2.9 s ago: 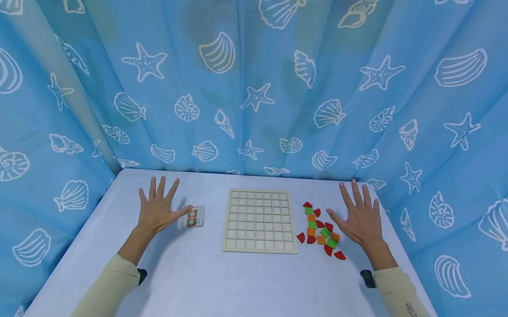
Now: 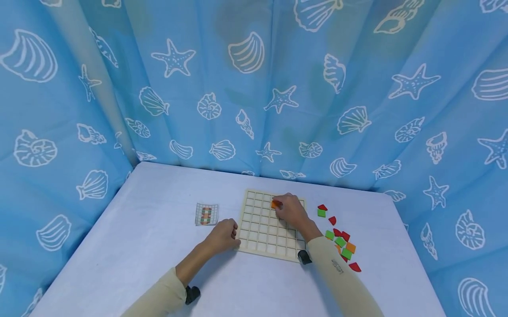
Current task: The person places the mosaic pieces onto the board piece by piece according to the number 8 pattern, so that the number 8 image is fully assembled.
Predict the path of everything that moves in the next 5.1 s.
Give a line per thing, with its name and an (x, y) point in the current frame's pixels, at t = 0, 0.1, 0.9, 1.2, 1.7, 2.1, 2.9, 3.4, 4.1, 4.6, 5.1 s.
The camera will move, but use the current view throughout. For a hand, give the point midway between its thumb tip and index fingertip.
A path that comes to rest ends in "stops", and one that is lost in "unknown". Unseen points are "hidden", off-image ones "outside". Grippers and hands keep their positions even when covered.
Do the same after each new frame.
red quarter-circle tile: (333, 220) (333, 220) (333, 220) (334, 218) (335, 216) (333, 216) (301, 207) (286, 204) (284, 206) stops
right hand: (277, 202) (277, 201) (286, 202) (318, 203) (329, 214) (328, 214) (301, 204) (285, 202) (282, 205) (296, 198) (319, 208)

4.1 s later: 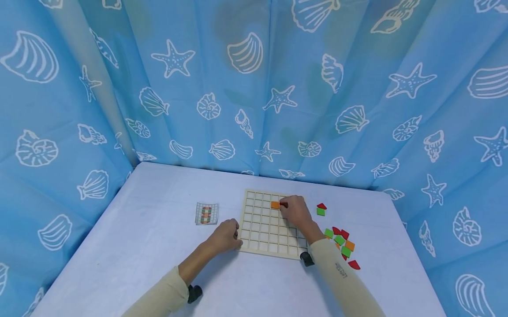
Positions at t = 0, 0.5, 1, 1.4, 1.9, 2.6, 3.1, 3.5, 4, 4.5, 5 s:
green square tile: (321, 211) (320, 211) (320, 211) (321, 212) (317, 214) (284, 210) stops
right hand: (281, 204) (295, 197) (318, 207) (318, 210) (313, 210) (283, 208) (283, 210) (288, 209) (320, 203) stops

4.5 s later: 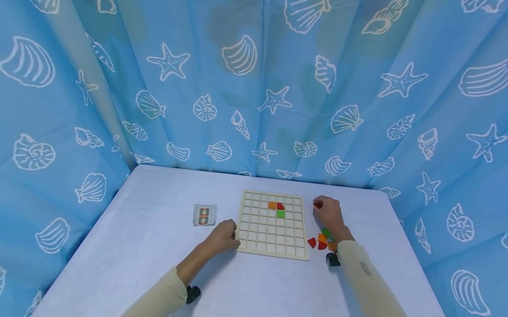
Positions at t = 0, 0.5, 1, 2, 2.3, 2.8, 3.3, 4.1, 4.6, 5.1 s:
red quarter-circle tile: (317, 204) (319, 205) (304, 207) (281, 219) stops
orange square tile: (347, 244) (347, 244) (347, 244) (347, 244) (347, 244) (347, 244) (348, 244) (349, 244) (348, 244) (329, 233)
right hand: (315, 203) (315, 205) (301, 206) (279, 218) (279, 217) (293, 215) (322, 228) (344, 241) (345, 241) (326, 228)

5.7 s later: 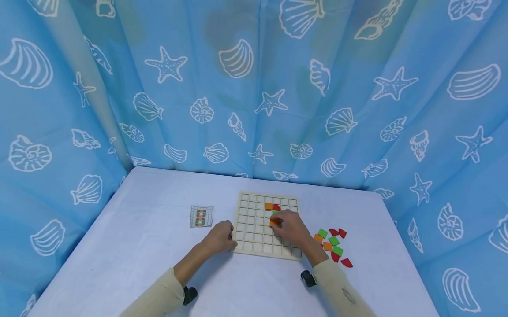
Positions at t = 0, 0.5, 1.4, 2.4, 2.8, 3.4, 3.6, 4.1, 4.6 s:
red quarter-circle tile: (342, 232) (342, 232) (342, 232) (343, 231) (333, 222) (276, 219) (265, 218) stops
right hand: (274, 220) (269, 218) (302, 211) (337, 229) (329, 221) (275, 217) (265, 217) (261, 218) (261, 217)

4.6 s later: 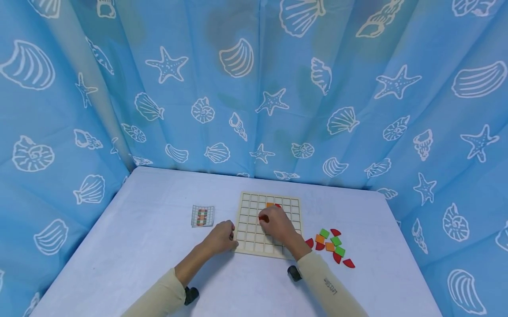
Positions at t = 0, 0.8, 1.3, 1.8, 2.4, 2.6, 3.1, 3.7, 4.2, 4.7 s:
green square tile: (325, 233) (325, 233) (325, 233) (325, 233) (325, 233) (325, 233) (325, 233) (322, 228) (280, 212) (262, 211)
right hand: (262, 217) (261, 217) (262, 216) (271, 212) (320, 220) (326, 227) (324, 231) (319, 225) (281, 210) (264, 208)

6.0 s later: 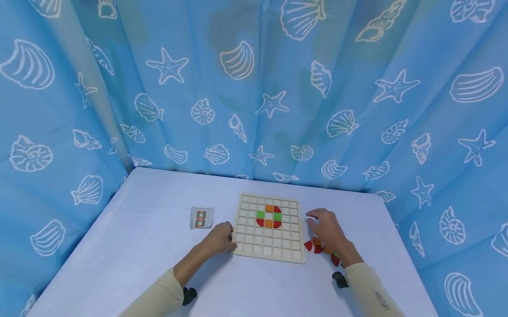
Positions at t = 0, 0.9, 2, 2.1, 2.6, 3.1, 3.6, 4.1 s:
red quarter-circle tile: (334, 234) (329, 231) (310, 219) (302, 215) (269, 206) (263, 206) stops
right hand: (307, 215) (324, 228) (308, 218) (301, 214) (270, 204) (263, 204) stops

